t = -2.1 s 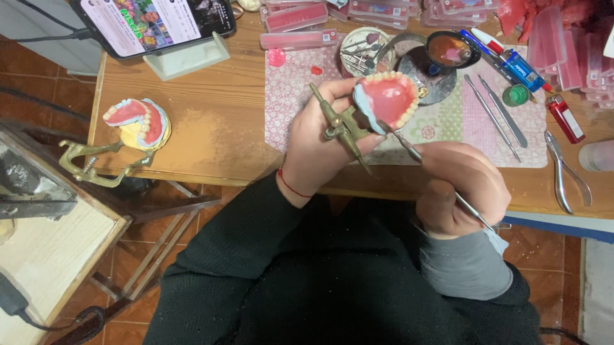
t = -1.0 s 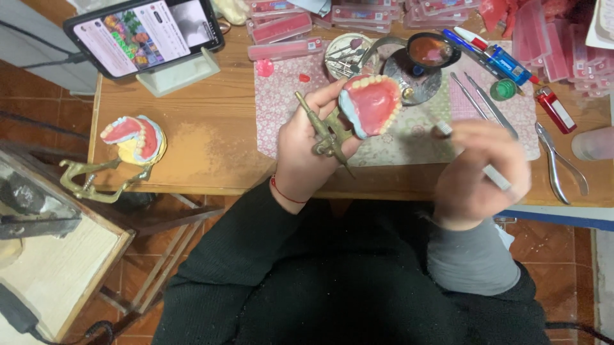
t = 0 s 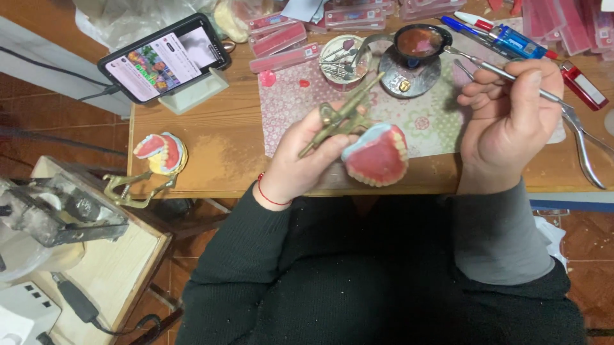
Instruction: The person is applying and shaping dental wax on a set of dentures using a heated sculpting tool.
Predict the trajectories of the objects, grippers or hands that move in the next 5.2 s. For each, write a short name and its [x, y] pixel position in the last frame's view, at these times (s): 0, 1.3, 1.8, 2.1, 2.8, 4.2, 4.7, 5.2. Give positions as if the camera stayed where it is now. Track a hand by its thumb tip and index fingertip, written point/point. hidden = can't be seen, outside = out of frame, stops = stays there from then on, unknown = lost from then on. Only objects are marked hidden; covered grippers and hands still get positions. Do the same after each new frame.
upper wax denture on brass articulator half: [374, 153] [348, 108] [344, 116] [346, 125] [347, 130] [346, 122] [343, 124] [337, 124]
metal wax sculpting tool: [508, 77] [506, 83] [502, 69] [502, 69] [452, 115] [442, 142] [446, 133] [430, 132]
left hand: [344, 138]/[352, 104] [330, 83]/[334, 69] [346, 90]/[338, 72] [347, 92]/[340, 72] [347, 100]/[343, 78] [343, 89]/[334, 72] [337, 88]/[329, 72] [332, 87]/[324, 71]
right hand: [535, 76]/[512, 84] [531, 77]/[511, 80] [518, 58]/[495, 65] [520, 58]/[494, 68] [481, 102]/[457, 121] [468, 154]/[447, 140] [473, 145]/[450, 134] [459, 138]/[438, 130]

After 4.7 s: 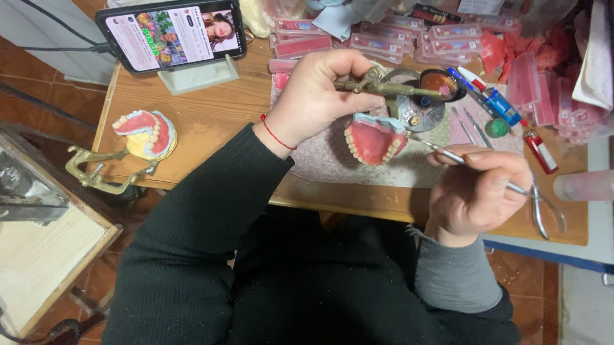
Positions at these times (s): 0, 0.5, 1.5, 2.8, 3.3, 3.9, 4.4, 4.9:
upper wax denture on brass articulator half: [375, 138] [371, 137] [389, 129] [380, 143] [375, 147] [377, 144] [376, 143] [376, 125]
metal wax sculpting tool: [472, 165] [456, 161] [506, 118] [481, 165] [494, 155] [482, 162] [459, 151] [501, 146]
left hand: [377, 104]/[374, 86] [375, 101]/[371, 85] [388, 89]/[401, 68] [389, 100]/[405, 87] [387, 107]/[401, 91] [389, 103]/[402, 88] [388, 103]/[402, 85] [382, 83]/[394, 60]
right hand: [500, 179]/[473, 166] [486, 171]/[462, 160] [527, 110]/[499, 112] [509, 176]/[476, 163] [517, 154]/[483, 154] [522, 160]/[481, 160] [491, 148]/[461, 153] [531, 155]/[500, 149]

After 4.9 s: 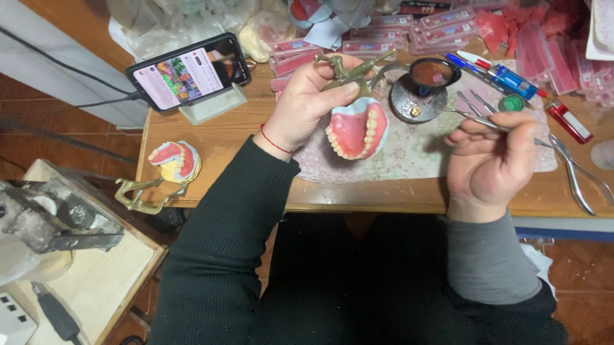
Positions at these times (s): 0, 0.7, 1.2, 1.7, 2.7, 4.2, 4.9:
upper wax denture on brass articulator half: [356, 127] [334, 99] [335, 100] [364, 144] [368, 146] [366, 144] [362, 137]
metal wax sculpting tool: [499, 127] [487, 133] [486, 129] [501, 99] [462, 154] [443, 154] [468, 195]
left hand: [352, 88]/[361, 65] [320, 63]/[335, 64] [311, 86]/[327, 72] [345, 131]/[365, 141] [349, 132]/[365, 143] [346, 134]/[368, 147] [343, 130]/[369, 142]
right hand: [533, 132]/[499, 131] [522, 131]/[486, 138] [522, 120]/[486, 128] [515, 85]/[489, 95] [490, 150]/[459, 156] [477, 144]/[448, 150] [491, 217]/[471, 180]

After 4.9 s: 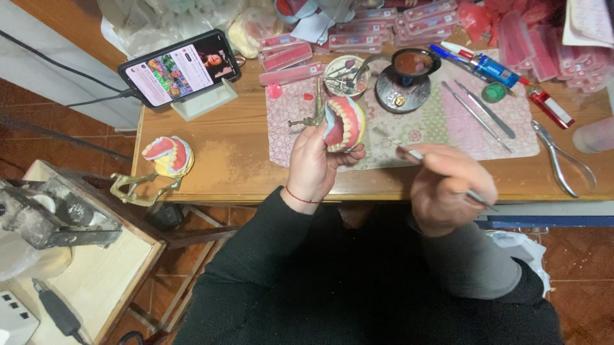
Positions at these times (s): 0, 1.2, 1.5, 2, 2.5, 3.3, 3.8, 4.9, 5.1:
upper wax denture on brass articulator half: [342, 125] [342, 125] [348, 124] [358, 122] [359, 113] [353, 104] [375, 84] [366, 89] [366, 88]
metal wax sculpting tool: [436, 170] [471, 129] [468, 128] [467, 129] [458, 125] [491, 81] [479, 76] [450, 119] [447, 122]
left hand: [323, 118]/[350, 129] [315, 138]/[355, 142] [319, 137]/[359, 145] [315, 133]/[345, 130] [322, 142]/[332, 121] [310, 120]/[323, 109] [343, 85]/[349, 80] [335, 84]/[343, 87] [334, 83]/[342, 87]
right hand: [457, 188]/[440, 156] [478, 116]/[453, 120] [475, 116]/[452, 118] [473, 119]/[451, 123] [473, 118]/[448, 122] [508, 71]/[486, 76] [493, 61]/[473, 69] [470, 118]/[446, 118] [469, 124]/[443, 122]

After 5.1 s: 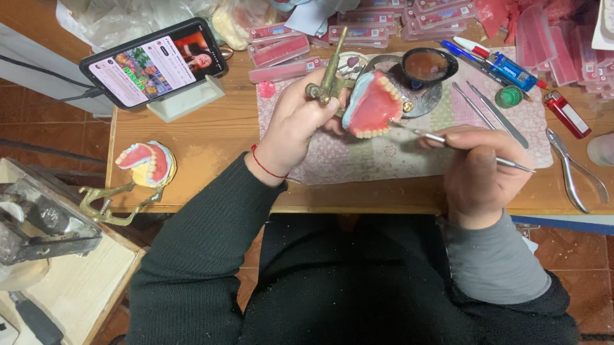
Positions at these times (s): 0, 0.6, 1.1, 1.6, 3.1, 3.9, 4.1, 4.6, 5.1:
upper wax denture on brass articulator half: [370, 105] [371, 106] [371, 104] [357, 81] [360, 123] stops
metal wax sculpting tool: [462, 147] [450, 153] [480, 140] [477, 94] [480, 124] [445, 155] [444, 159] [436, 167] [442, 163]
left hand: [333, 100]/[342, 102] [330, 99]/[340, 102] [327, 99]/[336, 104] [307, 81]/[320, 63] [334, 105]/[351, 95] [337, 110]/[356, 100] [337, 110]/[357, 99] [333, 116]/[355, 96] [332, 117]/[352, 93]
right hand: [490, 154]/[457, 144] [458, 166]/[438, 148] [500, 138]/[476, 127] [514, 45]/[494, 78] [510, 120]/[474, 124] [466, 165]/[439, 156] [459, 170]/[435, 160] [446, 185]/[433, 161] [450, 176]/[439, 157]

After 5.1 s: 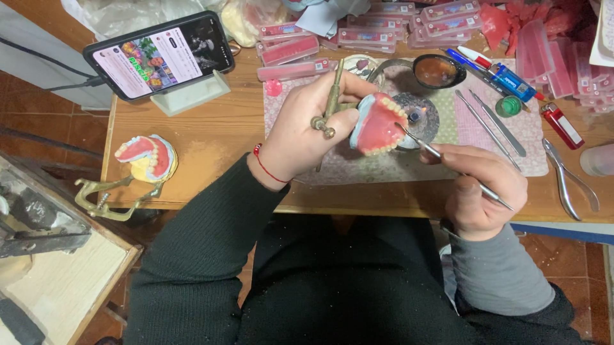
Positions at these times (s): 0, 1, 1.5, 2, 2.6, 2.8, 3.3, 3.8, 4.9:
upper wax denture on brass articulator half: [377, 125] [378, 122] [380, 121] [378, 119] [378, 110] [378, 110] [377, 109] [380, 111] [383, 123]
metal wax sculpting tool: [454, 166] [449, 165] [460, 160] [444, 172] [480, 127] [475, 132] [504, 136] [505, 100] [447, 144]
left hand: [348, 114]/[368, 92] [352, 112]/[369, 90] [353, 113]/[369, 88] [352, 111]/[367, 88] [350, 99]/[366, 76] [349, 99]/[364, 77] [347, 99]/[363, 75] [349, 100]/[357, 75] [355, 99]/[350, 101]
right hand: [464, 179]/[449, 160] [459, 173]/[445, 158] [481, 173]/[454, 160] [461, 181]/[436, 164] [485, 126]/[472, 119] [475, 126]/[466, 118] [515, 128]/[494, 124] [530, 92]/[500, 97] [471, 148]/[447, 143]

